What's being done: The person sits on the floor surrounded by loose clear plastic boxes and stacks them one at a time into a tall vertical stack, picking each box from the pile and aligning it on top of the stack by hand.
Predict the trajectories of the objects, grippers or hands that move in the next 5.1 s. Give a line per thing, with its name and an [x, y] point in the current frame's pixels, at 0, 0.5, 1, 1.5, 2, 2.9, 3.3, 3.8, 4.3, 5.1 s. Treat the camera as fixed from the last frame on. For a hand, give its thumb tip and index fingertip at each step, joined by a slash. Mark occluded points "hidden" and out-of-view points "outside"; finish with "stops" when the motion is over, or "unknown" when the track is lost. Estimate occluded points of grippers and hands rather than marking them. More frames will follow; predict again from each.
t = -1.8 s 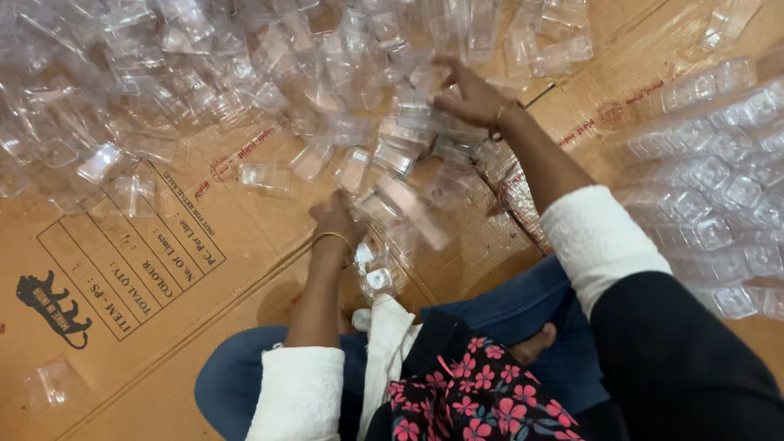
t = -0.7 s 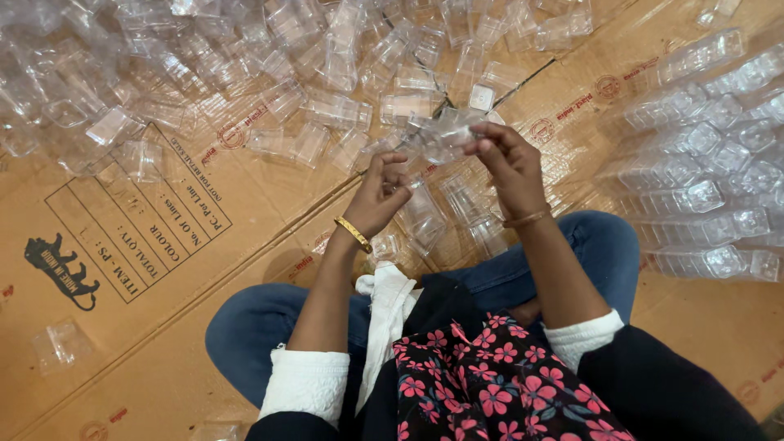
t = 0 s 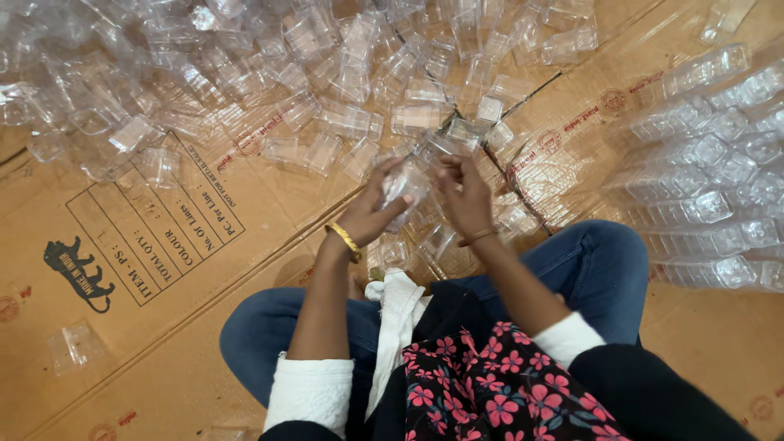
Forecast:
stack of clear plastic boxes: [403, 187] [398, 199] [364, 208] [387, 219] [368, 214] [386, 238] [382, 244] [379, 250] [367, 183] [355, 178]
clear plastic box: hidden hidden hidden hidden hidden [432, 176] [450, 190] [464, 205] hidden hidden
clear plastic box: [435, 153] [416, 162] hidden hidden hidden hidden hidden hidden hidden hidden
left hand: [413, 200]/[402, 156] [406, 185]/[390, 144] [351, 161]/[360, 159] [390, 186]/[380, 144] [331, 154]/[364, 129] [381, 179]/[402, 148] [376, 200]/[418, 177] [376, 222]/[414, 194] [331, 155]/[336, 109] [282, 154]/[295, 109]
right hand: [436, 180]/[435, 164] [428, 172]/[430, 159] [401, 190]/[390, 171] [420, 158]/[416, 161] [402, 238]/[401, 230] [441, 147]/[424, 144] [461, 165]/[445, 159] [481, 170]/[460, 166] [421, 183]/[416, 163] [380, 253]/[412, 206]

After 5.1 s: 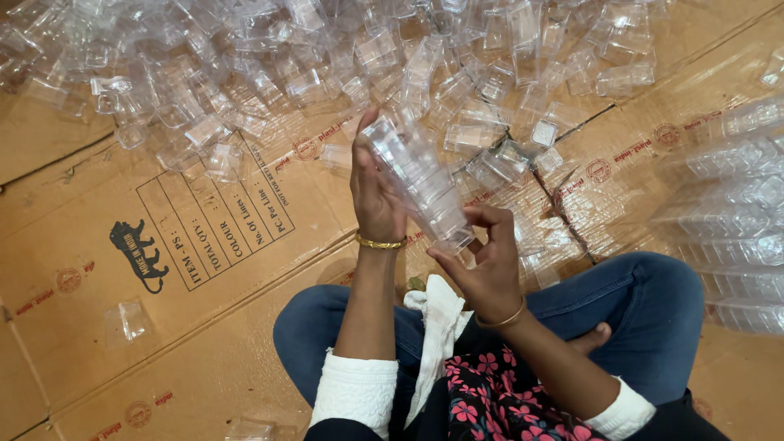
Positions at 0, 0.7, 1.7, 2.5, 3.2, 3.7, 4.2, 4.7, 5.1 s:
stack of clear plastic boxes: [416, 181] [416, 177] [416, 184] [474, 166] [467, 166] [368, 208] [413, 234] [413, 185] [409, 184]
left hand: [355, 153]/[369, 114] [395, 154]/[365, 118] [399, 153]/[372, 124] [462, 190]/[451, 145] [249, 332]/[224, 312] [333, 179]/[343, 159] [394, 179]/[397, 145] [369, 148]/[372, 115] [364, 154]/[363, 116]
right hand: [432, 254]/[467, 212] [431, 243]/[466, 210] [437, 246]/[447, 187] [489, 176]/[533, 115] [461, 181]/[509, 137] [393, 179]/[396, 163] [422, 159]/[412, 156] [437, 257]/[428, 219] [434, 253]/[446, 209]

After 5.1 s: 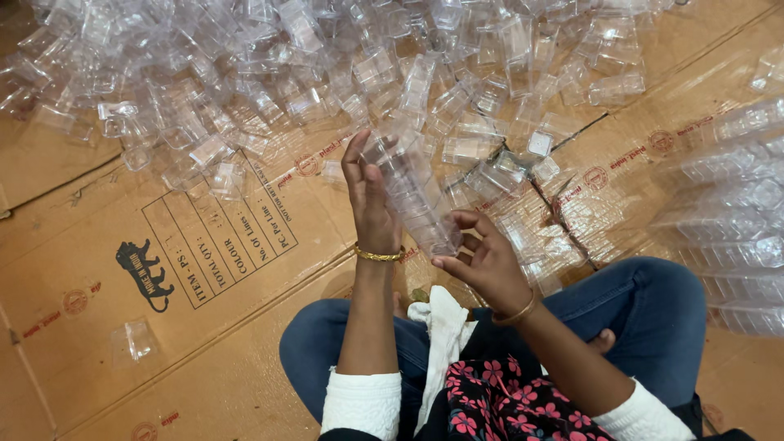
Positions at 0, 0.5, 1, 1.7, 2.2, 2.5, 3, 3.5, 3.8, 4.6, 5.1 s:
stack of clear plastic boxes: [412, 196] [416, 197] [420, 187] [425, 182] [424, 189] [423, 193] [417, 196] [403, 209] [408, 208] [405, 209] [416, 207]
left hand: [368, 169]/[365, 132] [366, 174]/[359, 135] [374, 171]/[361, 126] [378, 169]/[360, 129] [376, 163]/[365, 131] [367, 164]/[361, 135] [365, 170]/[374, 131] [363, 171]/[395, 132] [369, 169]/[389, 129] [367, 180]/[369, 126] [383, 180]/[390, 125]
right hand: [438, 263]/[449, 220] [428, 268]/[459, 223] [434, 251]/[466, 209] [447, 244]/[465, 191] [451, 246]/[467, 192] [440, 257]/[460, 201] [430, 258]/[451, 217] [428, 280]/[407, 270] [436, 282]/[410, 270] [427, 273]/[448, 213] [435, 281]/[445, 191]

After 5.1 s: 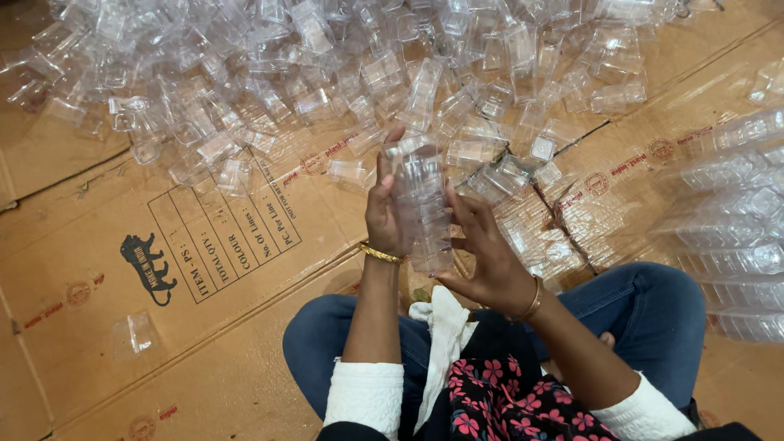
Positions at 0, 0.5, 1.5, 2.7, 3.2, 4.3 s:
stack of clear plastic boxes: [421, 205] [420, 193] [574, 214] hidden hidden hidden
stack of clear plastic boxes: hidden hidden hidden [455, 195] [440, 194] [485, 195]
clear plastic box: [481, 185] [481, 185] [481, 185] [481, 185] [482, 191] [509, 195]
left hand: [390, 177]/[398, 125] [389, 163]/[380, 131] [411, 169]/[414, 151] [436, 195]/[439, 184] [448, 205]/[432, 182] [452, 205]/[451, 188]
right hand: [437, 278]/[450, 189] [444, 249]/[436, 199] [592, 222]/[560, 167] [573, 246]/[577, 244] [501, 194]/[508, 203] [534, 205]/[524, 195]

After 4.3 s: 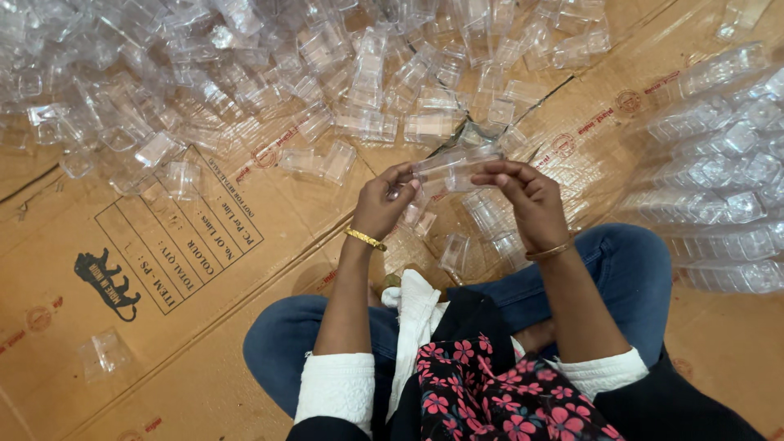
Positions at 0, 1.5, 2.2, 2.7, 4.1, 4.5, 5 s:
stack of clear plastic boxes: [448, 172] [438, 184] [399, 223] [408, 217] [372, 150] stops
left hand: [416, 185]/[414, 166] [417, 185]/[412, 164] [405, 187]/[396, 173] [399, 169]/[416, 152] [340, 148]/[323, 120] [343, 149]/[332, 114] [340, 148]/[310, 113]
right hand: [499, 178]/[488, 167] [466, 183]/[461, 168] [456, 151]/[454, 149] [532, 134]/[530, 126] [411, 217]/[405, 179] [412, 222]/[416, 175] [399, 230]/[424, 178]

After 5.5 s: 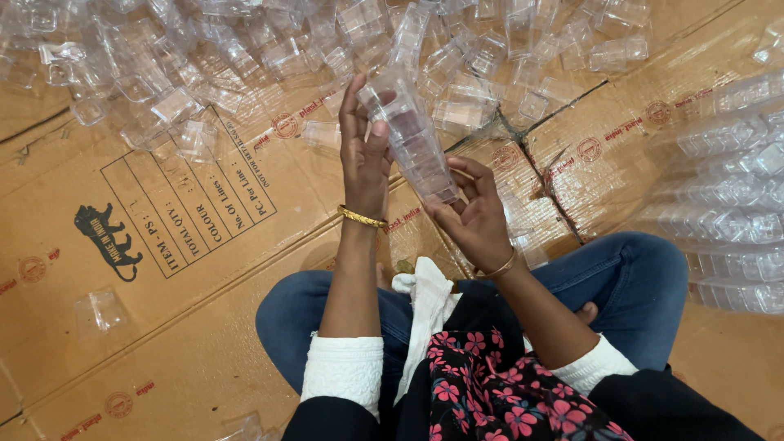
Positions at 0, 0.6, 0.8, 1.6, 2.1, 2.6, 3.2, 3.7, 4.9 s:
stack of clear plastic boxes: [409, 137] [417, 137] [416, 135] [397, 153] [424, 175] hidden hidden hidden hidden
small clear plastic box: hidden hidden hidden hidden hidden [469, 249] [452, 184] [423, 184] [444, 190]
short stack of clear plastic boxes: [510, 224] [510, 224] [510, 224] [510, 224] [510, 224] [510, 224] [505, 218] [485, 177] [483, 155]
left hand: [380, 122]/[358, 77] [377, 119]/[359, 80] [378, 119]/[362, 79] [354, 122]/[386, 94] [392, 128]/[428, 113] [467, 223]/[467, 208] [453, 196]/[424, 161] [417, 175]/[390, 163] [441, 180]/[449, 171]
right hand: [429, 210]/[452, 163] [430, 204]/[457, 164] [427, 205]/[459, 166] [413, 232]/[407, 209] [430, 218]/[482, 120] [624, 208]/[595, 187] [507, 261]/[529, 241] [480, 205]/[500, 166] [518, 162]/[511, 146]

